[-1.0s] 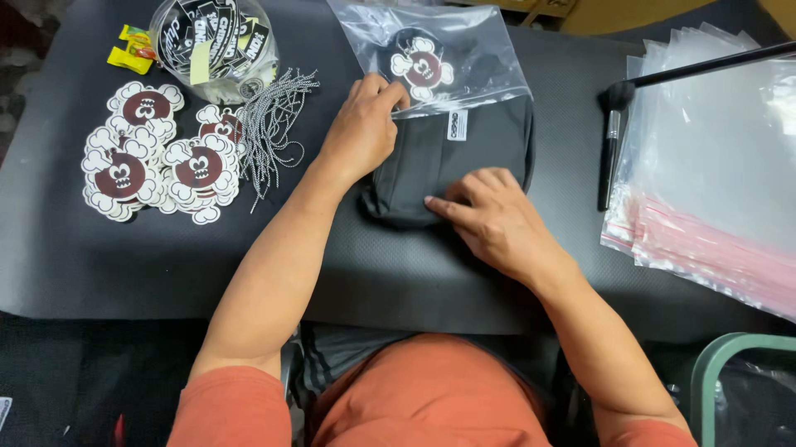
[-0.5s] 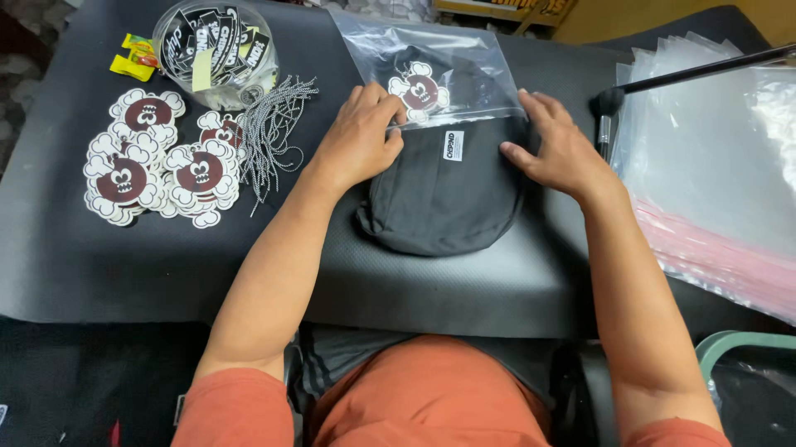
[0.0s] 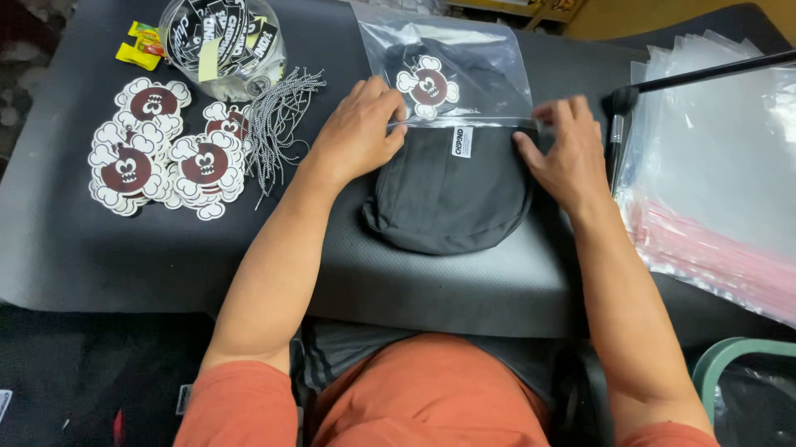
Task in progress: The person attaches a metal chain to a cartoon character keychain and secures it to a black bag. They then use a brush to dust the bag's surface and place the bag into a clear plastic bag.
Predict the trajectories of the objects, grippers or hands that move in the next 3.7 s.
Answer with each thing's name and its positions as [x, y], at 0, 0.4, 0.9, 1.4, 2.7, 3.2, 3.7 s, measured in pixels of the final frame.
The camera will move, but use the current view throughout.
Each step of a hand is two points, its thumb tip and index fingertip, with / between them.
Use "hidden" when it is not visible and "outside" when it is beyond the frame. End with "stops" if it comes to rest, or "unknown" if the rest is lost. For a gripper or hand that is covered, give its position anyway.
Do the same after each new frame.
black fabric pouch with cartoon keychain: [450, 154] [451, 156] [439, 164] [447, 144] [461, 108] [461, 96] [460, 91]
clear plastic zip bag: [448, 70] [450, 73] [460, 77] [459, 79] [466, 80] [467, 80] [469, 73]
left hand: [401, 129]/[396, 122] [399, 129]/[391, 124] [389, 132]/[388, 127] [383, 133]/[389, 127] [406, 153]/[408, 143] [413, 139]/[404, 132] [414, 133]/[410, 125]
right hand: [518, 138]/[536, 117] [519, 134]/[526, 126] [477, 240]/[472, 135] [466, 233]/[444, 213] [515, 188]/[524, 161] [470, 173]/[488, 166] [480, 145]/[499, 153]

